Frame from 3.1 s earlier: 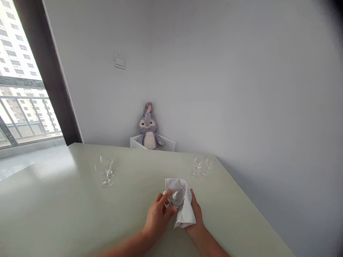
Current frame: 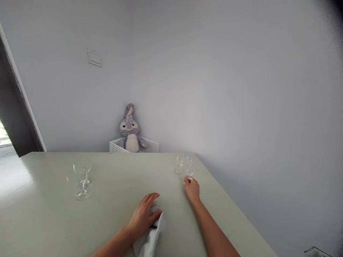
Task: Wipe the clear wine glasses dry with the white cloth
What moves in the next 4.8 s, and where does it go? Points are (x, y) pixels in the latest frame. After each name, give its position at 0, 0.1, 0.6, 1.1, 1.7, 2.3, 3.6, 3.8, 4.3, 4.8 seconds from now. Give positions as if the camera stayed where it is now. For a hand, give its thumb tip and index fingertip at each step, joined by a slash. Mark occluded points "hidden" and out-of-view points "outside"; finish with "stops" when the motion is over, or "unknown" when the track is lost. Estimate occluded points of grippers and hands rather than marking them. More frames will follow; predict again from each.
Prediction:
white cloth: (150, 237) (150, 237) (150, 237) (148, 245) (144, 227) (163, 204) (152, 207) (160, 196) (154, 202) (158, 202)
clear wine glass: (79, 184) (79, 184) (79, 184) (79, 184) (77, 185) (142, 183) (151, 196) stops
left hand: (157, 212)/(159, 196) (157, 212)/(160, 198) (158, 212)/(160, 203) (144, 194)/(147, 191) (87, 185)/(67, 186) (142, 188)/(136, 176) (146, 198)/(152, 188) (144, 199)/(155, 188) (146, 200)/(149, 193) (147, 200)/(151, 192)
right hand: (185, 178)/(184, 180) (187, 177)/(186, 179) (190, 176)/(191, 174) (156, 207)/(162, 210) (153, 199)/(149, 204) (175, 182)/(174, 182) (153, 205)/(153, 212) (163, 188)/(159, 194) (155, 196)/(152, 204) (156, 205)/(156, 207)

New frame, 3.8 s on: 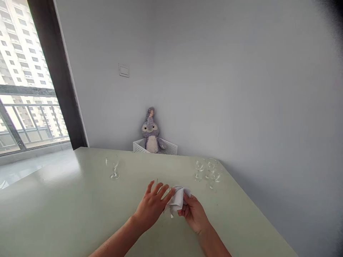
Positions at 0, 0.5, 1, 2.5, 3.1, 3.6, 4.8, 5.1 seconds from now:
white cloth: (178, 199) (173, 204) (177, 205) (177, 205) (175, 186) (176, 191) (144, 218) (144, 218)
clear wine glass: (170, 196) (168, 197) (170, 196) (170, 202) (159, 190) (171, 196) (180, 189) (202, 180)
left hand: (163, 199)/(174, 190) (165, 201)/(167, 194) (166, 200)/(169, 193) (168, 210)/(165, 207) (161, 196)/(157, 192) (169, 201)/(167, 188) (173, 204)/(173, 191) (165, 198)/(168, 197)
right hand: (182, 192)/(177, 197) (174, 198)/(171, 205) (174, 207)/(174, 210) (176, 214)/(176, 215) (175, 208)/(174, 191) (187, 189)/(177, 191) (176, 200)/(174, 195) (197, 188)/(196, 185)

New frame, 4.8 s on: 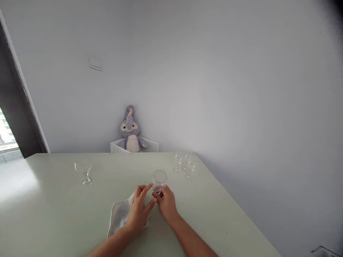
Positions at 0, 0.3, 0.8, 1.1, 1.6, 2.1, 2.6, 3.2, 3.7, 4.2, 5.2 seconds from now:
white cloth: (123, 216) (123, 216) (123, 216) (123, 216) (128, 216) (166, 196) (148, 200) (152, 203) (153, 203) (163, 189) (154, 193)
clear wine glass: (159, 182) (180, 172) stops
clear wine glass: (85, 172) (85, 172) (85, 172) (85, 172) (85, 172) (134, 176) (144, 195) (141, 204) (142, 205) (141, 207) (147, 207)
left hand: (153, 198)/(153, 185) (146, 195)/(148, 193) (145, 197)/(149, 195) (107, 178)/(102, 175) (94, 169)/(77, 169) (133, 183)/(128, 171) (139, 203)/(144, 185) (142, 203)/(140, 216) (143, 208)/(141, 216) (134, 206)/(150, 213) (145, 208)/(154, 210)
right hand: (156, 193)/(154, 190) (176, 180)/(175, 178) (180, 175)/(178, 174) (178, 181)/(178, 179) (128, 231)/(127, 229) (172, 178)/(167, 179) (141, 208)/(142, 206) (155, 195)/(148, 205) (155, 199)/(150, 207) (172, 185)/(169, 191) (162, 185)/(156, 192)

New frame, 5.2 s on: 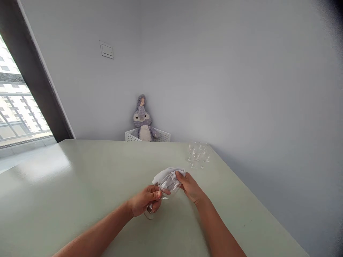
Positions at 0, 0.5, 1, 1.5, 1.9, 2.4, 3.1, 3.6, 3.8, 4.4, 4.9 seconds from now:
white cloth: (168, 179) (164, 178) (170, 173) (167, 188) (167, 178) (138, 207) (138, 207) (138, 207) (138, 207) (135, 206) (146, 196)
clear wine glass: (162, 191) (155, 175) (156, 174) (157, 184) (156, 177) (138, 162) (199, 170) (204, 166) stops
left hand: (161, 192)/(169, 195) (155, 177)/(152, 167) (151, 179)/(153, 167) (148, 185)/(160, 183) (150, 180)/(152, 168) (144, 169)/(142, 161) (146, 172)/(146, 168) (148, 179)/(150, 176) (148, 184)/(150, 180) (145, 183)/(147, 178) (136, 216)/(145, 202)
right hand: (176, 172)/(171, 178) (159, 183)/(156, 189) (168, 180)/(167, 181) (164, 193)/(157, 189) (170, 176)/(163, 183) (156, 195)/(155, 183) (191, 176)/(189, 177) (201, 172)/(201, 175) (202, 173)/(203, 174) (140, 223)/(140, 213) (168, 196)/(163, 195)

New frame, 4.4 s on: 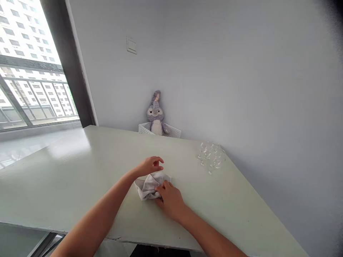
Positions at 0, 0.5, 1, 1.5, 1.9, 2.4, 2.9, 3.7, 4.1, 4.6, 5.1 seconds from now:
white cloth: (151, 186) (161, 179) (162, 165) (172, 162) (172, 160) (168, 176) (170, 159) (179, 174) (167, 153) (92, 154) (147, 184)
left hand: (162, 168)/(163, 165) (154, 193)/(160, 184) (147, 161)/(151, 160) (158, 157)/(157, 151) (154, 154)/(157, 153) (156, 159)/(154, 161) (150, 152)/(153, 150) (188, 191)/(187, 174) (175, 158)/(172, 150) (109, 153)/(101, 150) (155, 192)/(159, 186)
right hand: (156, 199)/(155, 191) (179, 183)/(175, 182) (178, 164)/(179, 166) (194, 158)/(192, 157) (193, 161)/(191, 158) (188, 165)/(187, 165) (190, 162)/(191, 163) (163, 185)/(162, 190) (168, 182)/(171, 191) (165, 184)/(166, 194) (192, 162)/(186, 171)

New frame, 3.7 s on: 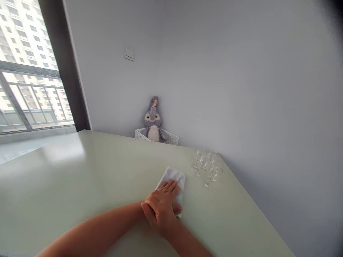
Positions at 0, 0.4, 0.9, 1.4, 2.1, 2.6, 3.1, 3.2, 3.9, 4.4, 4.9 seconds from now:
white cloth: (173, 186) (162, 161) (80, 160) (135, 197) (155, 221) stops
clear wine glass: (202, 166) (202, 166) (202, 166) (202, 166) (202, 166) (199, 169) (193, 164) (187, 163) (130, 148) (125, 150) (125, 150)
clear wine glass: (211, 176) (211, 176) (211, 176) (211, 176) (213, 173) (186, 173) (181, 172) (177, 172) (120, 154) stops
left hand: (180, 208)/(180, 187) (169, 167)/(166, 158) (96, 160)/(89, 156) (139, 211)/(145, 202) (164, 190)/(161, 197) (158, 182)/(160, 182) (181, 183)/(180, 174) (178, 181)/(177, 177) (121, 158)/(122, 156) (121, 160)/(122, 156) (115, 163)/(110, 156)
right hand: (146, 203)/(146, 208) (153, 199)/(157, 210) (150, 201)/(151, 212) (182, 174)/(176, 184) (210, 180)/(211, 177) (199, 177)/(199, 173) (185, 168)/(189, 164) (181, 166)/(183, 164) (124, 152)/(126, 152) (140, 161)/(141, 159) (195, 166)/(200, 164)

